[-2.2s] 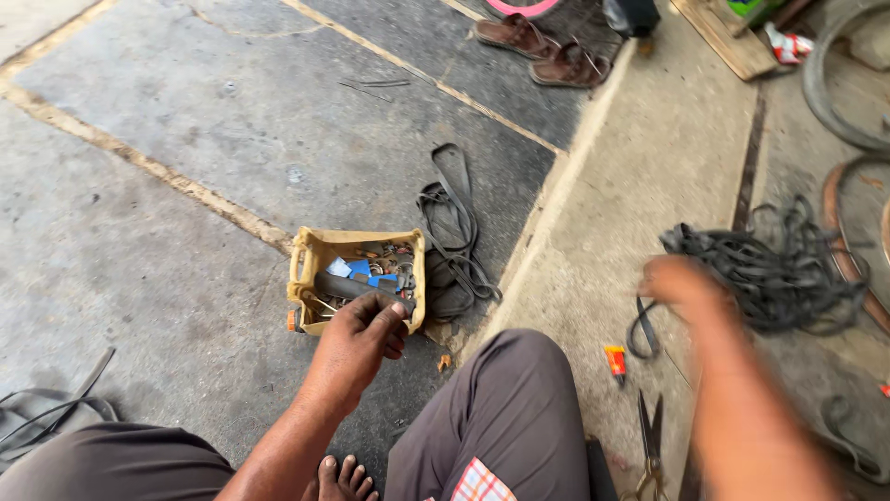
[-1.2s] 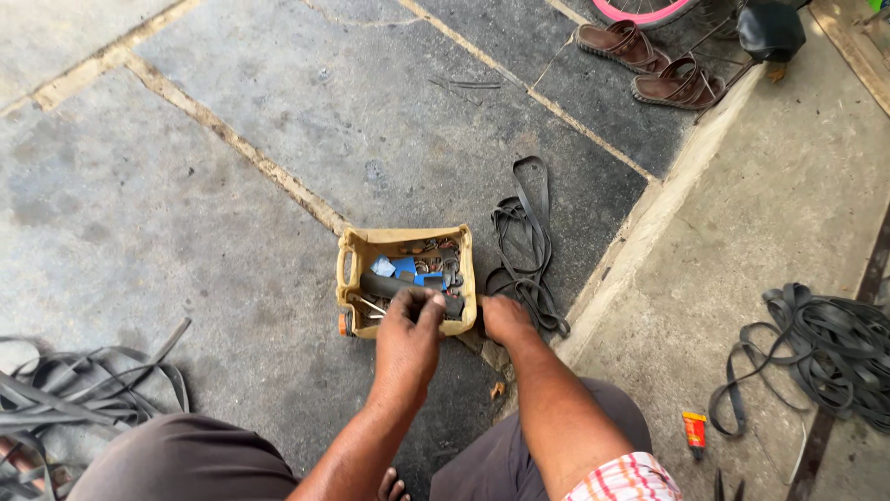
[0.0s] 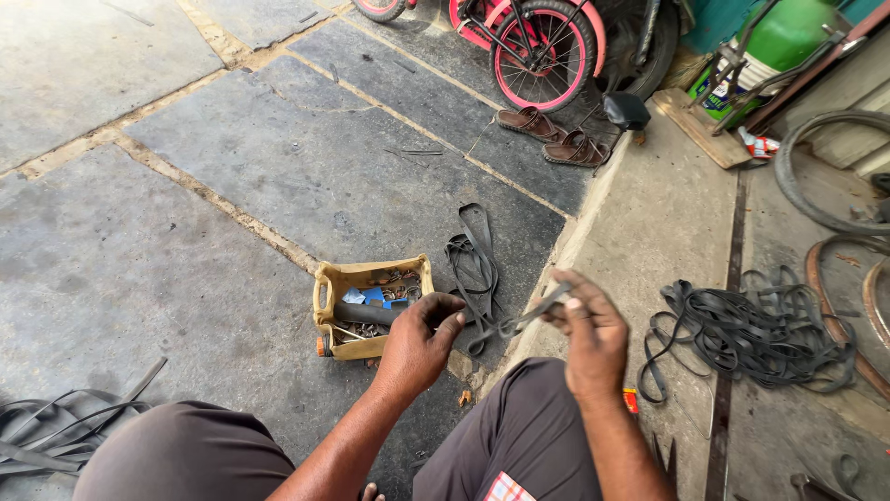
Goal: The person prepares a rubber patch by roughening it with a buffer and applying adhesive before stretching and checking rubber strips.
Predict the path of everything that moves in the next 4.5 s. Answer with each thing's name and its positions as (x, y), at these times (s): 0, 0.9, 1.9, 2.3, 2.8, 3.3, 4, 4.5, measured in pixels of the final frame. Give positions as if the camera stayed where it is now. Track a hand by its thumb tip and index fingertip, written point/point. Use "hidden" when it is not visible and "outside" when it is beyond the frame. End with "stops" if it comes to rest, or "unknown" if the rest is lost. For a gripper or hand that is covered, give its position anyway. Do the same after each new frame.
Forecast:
black rubber strip: (528, 315) (555, 296) (426, 349) (488, 310) (523, 304) (493, 298) (456, 343) (451, 361)
left hand: (460, 318)/(459, 308) (406, 309)/(410, 296) (409, 345)/(405, 357) (361, 314)/(353, 318) (327, 295)/(321, 300) (303, 264)/(298, 267) (347, 286)/(348, 270) (448, 370)/(440, 369)
right hand: (571, 298)/(566, 273) (691, 289)/(693, 284) (441, 340)/(451, 342) (616, 304)/(618, 300) (716, 312)/(717, 313) (696, 323)/(699, 328) (572, 323)/(583, 319) (466, 351)/(469, 356)

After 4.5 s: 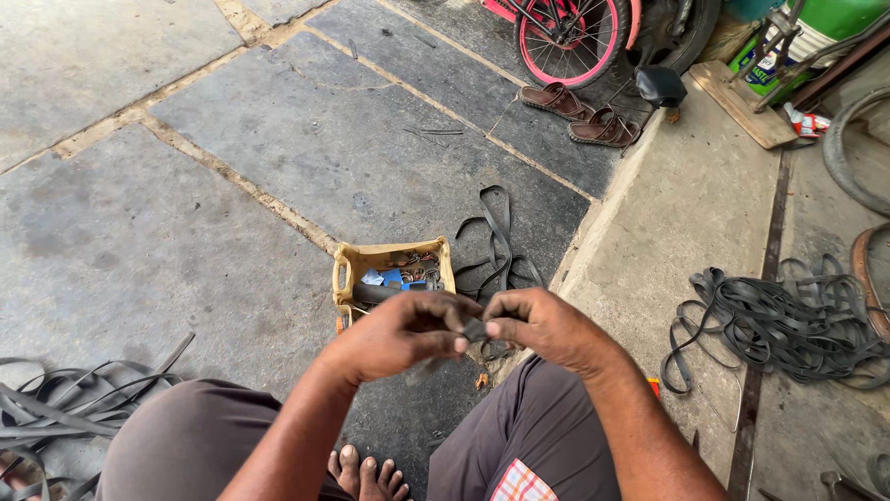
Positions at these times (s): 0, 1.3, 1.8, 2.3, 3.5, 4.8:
black rubber strip: (512, 276) hidden (419, 345) (485, 331) (548, 302) (500, 299)
left hand: (467, 345)/(459, 345) (431, 308)/(428, 304) (473, 349)/(468, 341) (410, 329)/(410, 323) (379, 312)/(376, 309) (479, 323)/(469, 335)

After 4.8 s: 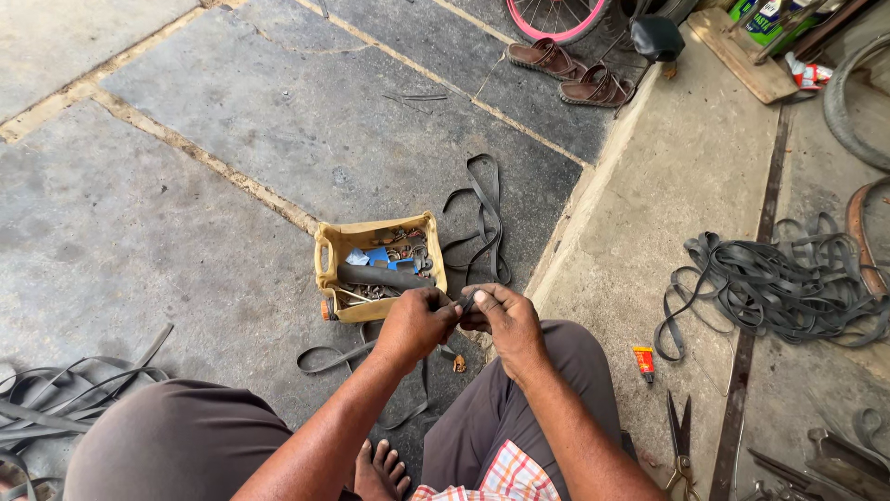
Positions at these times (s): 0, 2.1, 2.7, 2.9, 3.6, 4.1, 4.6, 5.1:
black rubber strip: (463, 303) (303, 361) (468, 311) (472, 312) (472, 313) (475, 307) (469, 324) (491, 331)
right hand: (479, 293)/(465, 294) (447, 269)/(451, 250) (481, 309)/(474, 296) (483, 308)/(477, 295) (480, 307)/(477, 304) (490, 299)/(488, 280) (476, 312)/(475, 307) (499, 327)/(503, 317)

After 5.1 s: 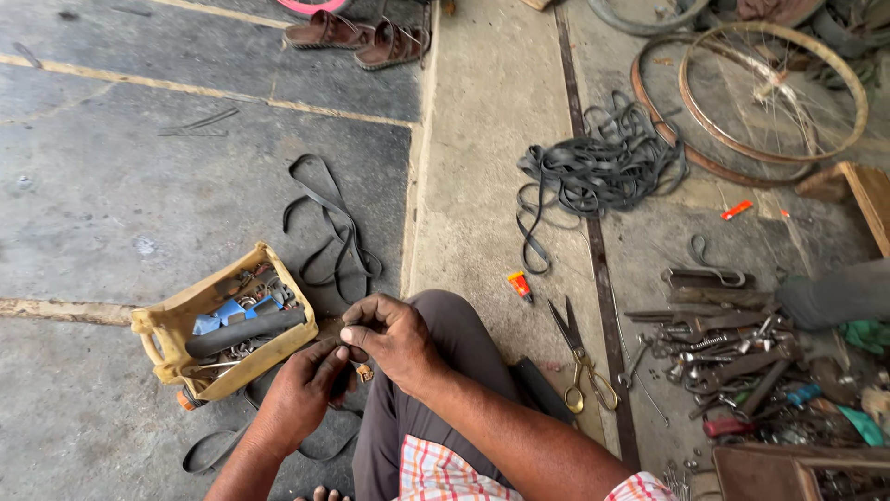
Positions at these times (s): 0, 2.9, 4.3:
black rubber strip: (342, 341) (203, 454) (327, 347)
dark sandpaper buffer block: (540, 391) (410, 235) (365, 338)
left hand: (345, 351)/(354, 362) (320, 340)/(317, 324) (330, 366)/(336, 347)
right hand: (345, 335)/(347, 322) (348, 309)/(365, 260) (353, 325)/(383, 262)

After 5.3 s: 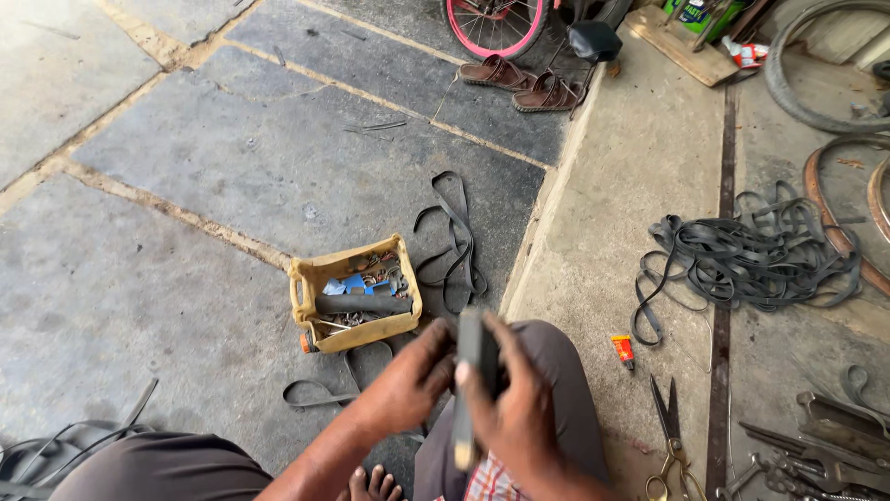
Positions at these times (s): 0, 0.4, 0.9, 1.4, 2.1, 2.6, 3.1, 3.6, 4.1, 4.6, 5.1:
black rubber strip: (451, 348) (446, 348) (454, 352) (454, 332) (458, 348) (448, 336) (448, 347) (450, 354) (455, 351) (463, 357) (466, 361)
dark sandpaper buffer block: (473, 385) (465, 400) (475, 368) (504, 345) (491, 345) (506, 338) (467, 378) (468, 380) (480, 346) (494, 325) (509, 312)
left hand: (459, 357)/(467, 341) (453, 354)/(456, 341) (460, 362)/(462, 353) (444, 350)/(453, 302) (456, 352)/(457, 358) (445, 343)/(446, 344) (452, 356)/(455, 346) (456, 363)/(463, 354) (455, 369)/(464, 357) (465, 373)/(475, 357) (463, 376)/(476, 361)
right hand: (472, 352)/(499, 306) (468, 366)/(498, 313) (471, 342)/(499, 295) (508, 330)/(499, 297) (466, 345)/(485, 291) (494, 332)/(514, 283) (460, 359)/(493, 300) (468, 354)/(498, 301) (477, 329)/(506, 286) (491, 307)/(522, 271) (504, 296)/(538, 261)

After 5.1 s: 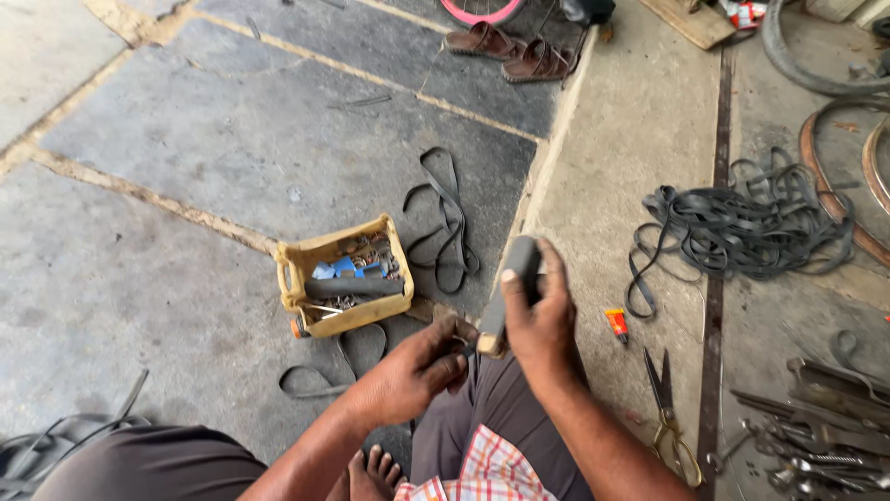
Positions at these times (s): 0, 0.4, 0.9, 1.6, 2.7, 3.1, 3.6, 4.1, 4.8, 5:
black rubber strip: (464, 344) (465, 343) (467, 340) (453, 338) (442, 313) (459, 318) (450, 321) (474, 334) (470, 334) (465, 330)
dark sandpaper buffer block: (509, 294) (500, 304) (512, 294) (472, 368) (589, 352) (594, 358) (603, 369) stops
orange adhesive tube: (616, 323) (616, 323) (616, 323) (616, 323) (616, 323) (616, 323) (616, 323) (616, 323) (624, 316) (623, 306)
left hand: (461, 359)/(475, 343) (464, 355)/(473, 343) (464, 351)/(471, 341) (458, 351)/(471, 333) (440, 322)/(442, 316) (452, 333)/(457, 328) (445, 333)/(450, 319) (456, 347)/(459, 353) (460, 345)/(461, 355) (455, 340)/(457, 349)
right hand: (504, 277)/(539, 239) (497, 288)/(532, 248) (501, 287)/(542, 245) (471, 332)/(505, 280) (602, 354)/(598, 316) (518, 365)/(504, 336) (499, 297)/(507, 277) (465, 339)/(474, 339) (620, 326)/(635, 308) (619, 312)/(630, 299)

